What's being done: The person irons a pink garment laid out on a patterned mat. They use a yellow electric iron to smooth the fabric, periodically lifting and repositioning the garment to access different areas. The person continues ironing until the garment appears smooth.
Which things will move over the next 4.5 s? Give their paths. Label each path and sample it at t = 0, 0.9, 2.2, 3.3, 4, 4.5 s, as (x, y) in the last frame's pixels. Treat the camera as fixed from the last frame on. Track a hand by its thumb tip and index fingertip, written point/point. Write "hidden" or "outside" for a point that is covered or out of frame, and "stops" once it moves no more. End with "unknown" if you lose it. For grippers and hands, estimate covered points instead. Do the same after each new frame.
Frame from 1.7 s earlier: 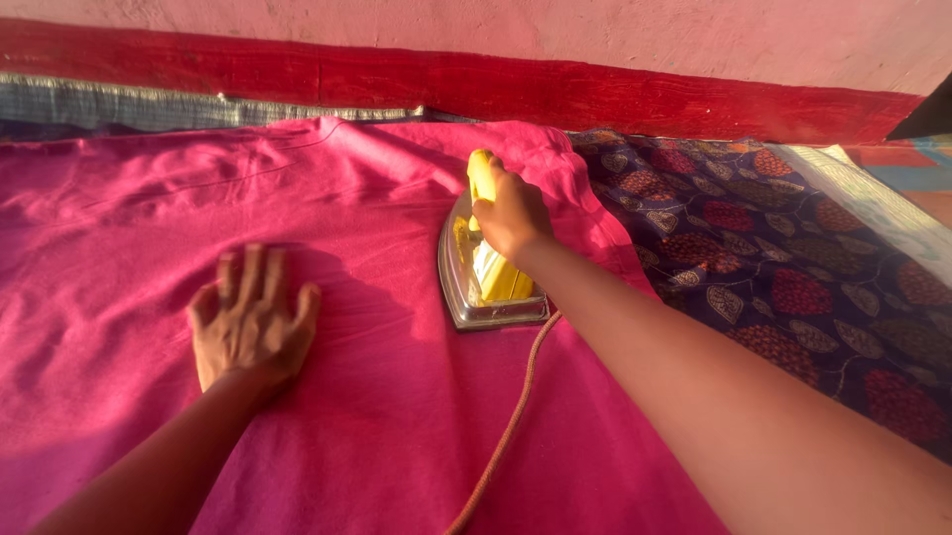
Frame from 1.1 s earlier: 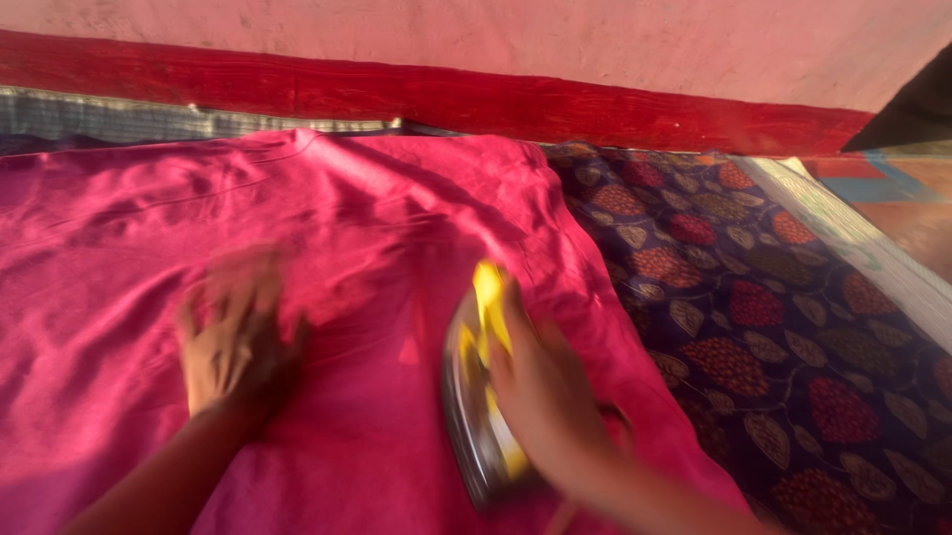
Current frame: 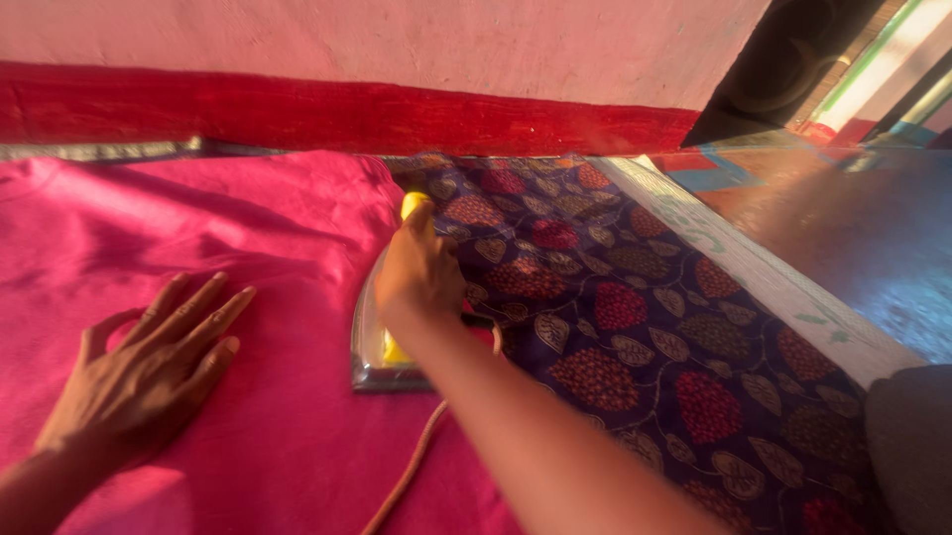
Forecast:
yellow electric iron: (399, 312) (421, 239) (433, 268) (322, 274) (342, 227) (273, 204)
left hand: (222, 351)/(235, 284) (301, 233)/(304, 195) (297, 196)/(295, 158) (198, 262)/(187, 211) (183, 267)/(176, 229) (169, 221)/(144, 182)
right hand: (405, 244)/(429, 210) (412, 199)/(415, 158) (424, 216)/(438, 171) (302, 219)/(300, 167) (325, 175)/(333, 139) (241, 140)/(251, 105)

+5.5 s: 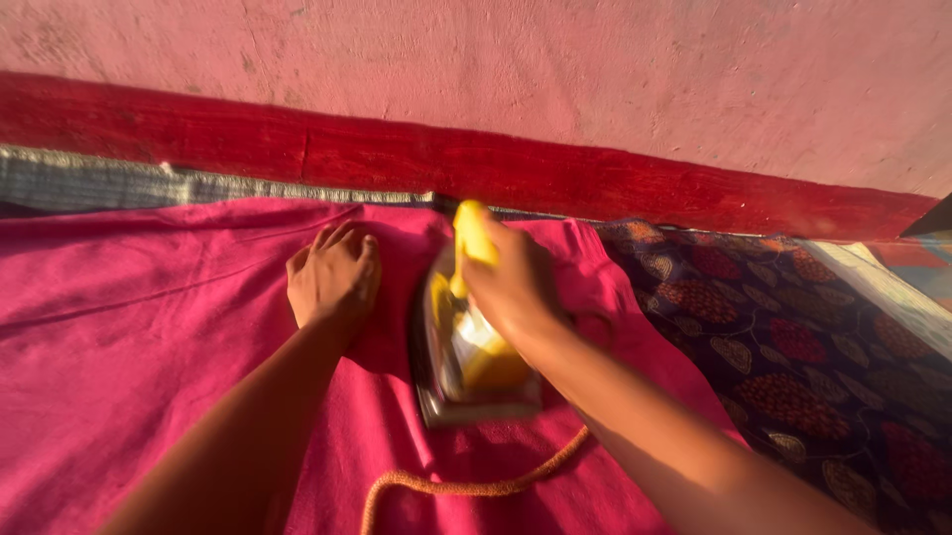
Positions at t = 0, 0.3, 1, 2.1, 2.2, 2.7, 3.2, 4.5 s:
yellow electric iron: (473, 327) (432, 290) (376, 253) (216, 360) (227, 292) (120, 389) (137, 268) outside
left hand: (368, 245)/(361, 231) (259, 331)/(284, 295) (207, 283)/(183, 229) (4, 228)/(49, 250) outside outside outside outside
right hand: (466, 263)/(468, 239) (410, 226)/(426, 182) (365, 200)/(378, 145) (191, 289)/(218, 215) (197, 219)/(222, 155) (86, 310)/(129, 226) (100, 197)/(122, 139) outside

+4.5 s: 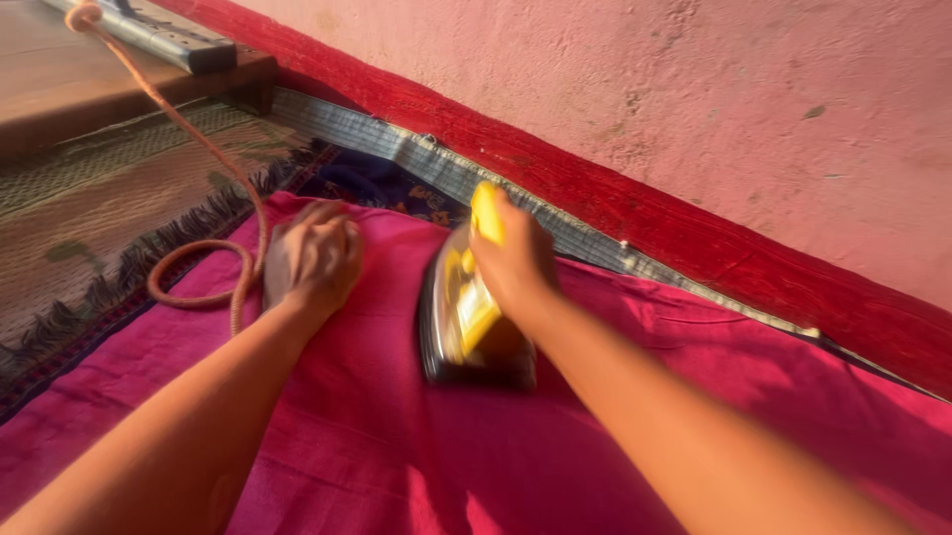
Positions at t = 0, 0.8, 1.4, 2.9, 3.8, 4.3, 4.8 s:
yellow electric iron: (476, 300) (381, 254) (332, 245) (218, 409) outside outside hidden
pink garment: (476, 409) (476, 409) (476, 409) (476, 409) (476, 409) (476, 409) (591, 529)
left hand: (356, 224)/(354, 222) (251, 255)/(264, 212) (243, 229)/(247, 201) (72, 383)/(92, 317) outside unknown
right hand: (475, 228)/(493, 195) (382, 179)/(407, 133) (316, 175)/(337, 133) (207, 304)/(264, 227) outside/(39, 491) outside unknown

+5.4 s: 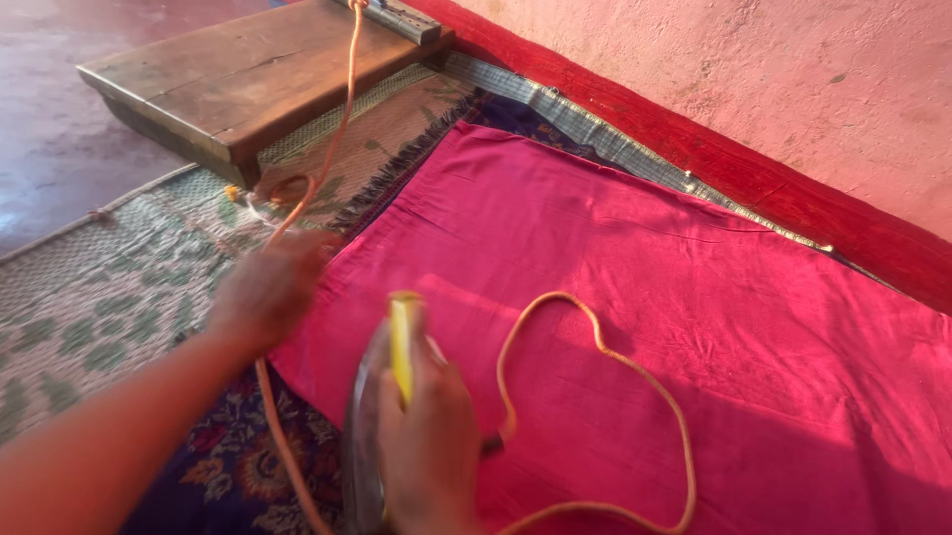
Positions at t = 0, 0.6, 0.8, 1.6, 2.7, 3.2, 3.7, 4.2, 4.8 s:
yellow electric iron: (399, 431) (490, 367) (506, 419) (608, 407) (739, 507) (804, 503) (852, 496) outside outside
left hand: (314, 258)/(324, 246) (366, 321)/(383, 267) (425, 307)/(418, 256) (490, 309)/(489, 262) (614, 369)/(608, 317) (636, 385)/(623, 331) (720, 438)/(715, 383) (725, 430)/(715, 377) (747, 445)/(744, 391)
right hand: (388, 365)/(416, 300) (497, 305)/(525, 260) (508, 370)/(555, 313) (633, 342)/(673, 293) (764, 434)/(813, 393) (847, 439)/(866, 409) (891, 437)/(927, 415) outside outside

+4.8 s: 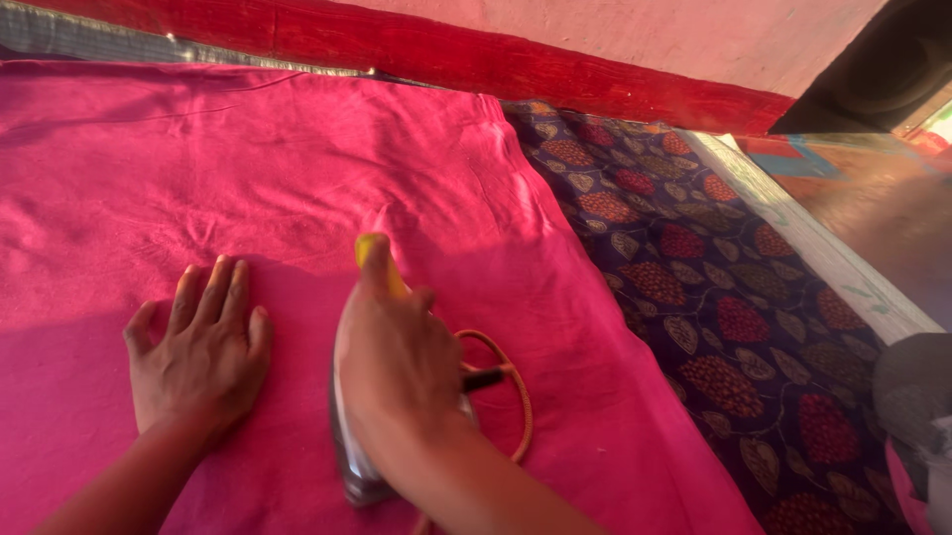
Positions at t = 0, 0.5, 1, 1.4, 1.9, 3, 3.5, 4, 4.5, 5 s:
yellow electric iron: (390, 379) (436, 276) (497, 401) (486, 304) (514, 387) (553, 324) (601, 381) (625, 360) (602, 323) (671, 396)
left hand: (255, 318)/(235, 265) (253, 315)/(234, 260) (245, 314)/(228, 262) (242, 315)/(239, 260) (269, 315)/(261, 266) (436, 310)/(416, 263) (433, 312)/(410, 265) (439, 313)/(417, 263) (442, 318)/(448, 274) (478, 320)/(470, 286)
right hand: (370, 308)/(389, 249) (438, 210)/(469, 175) (497, 346)/(531, 287) (475, 251)/(494, 201) (509, 352)/(515, 278) (551, 273)/(575, 220) (581, 339)/(597, 260) (612, 308)/(628, 242) (602, 272)/(619, 221) (664, 348)/(662, 283)

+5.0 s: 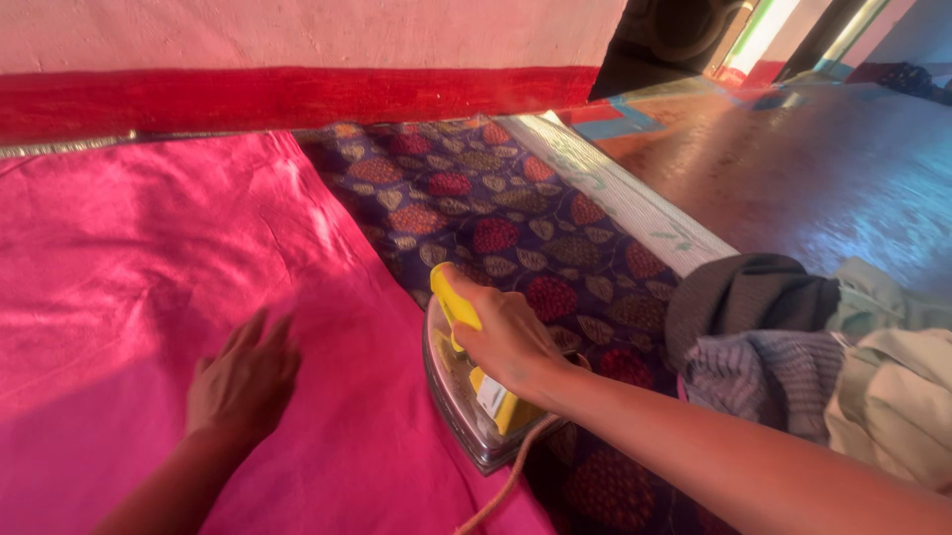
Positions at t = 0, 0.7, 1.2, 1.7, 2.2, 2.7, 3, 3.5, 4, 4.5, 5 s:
yellow electric iron: (480, 372) (574, 370) (575, 382) (575, 383) (578, 387) (537, 393) (435, 378) (365, 279) (361, 277) (365, 334) (314, 236)
pink garment: (208, 334) (208, 334) (247, 329) (238, 327) (212, 322) stops
left hand: (295, 350)/(283, 316) (449, 388)/(445, 335) (422, 329)/(427, 325) (413, 327)/(437, 319) (440, 363)/(401, 312) (377, 336)/(370, 284) (304, 344)/(290, 298) (288, 344)/(282, 295) (270, 336)/(262, 297) (244, 314)/(229, 269) (223, 285)/(209, 249)
right hand: (462, 326)/(450, 262) (562, 320)/(563, 249) (556, 329)/(557, 258) (557, 329)/(560, 258) (561, 333)/(564, 263) (516, 331)/(516, 257) (411, 330)/(405, 255) (337, 235)/(333, 186) (332, 221)/(350, 182) (343, 290)/(339, 220) (291, 180)/(294, 137)

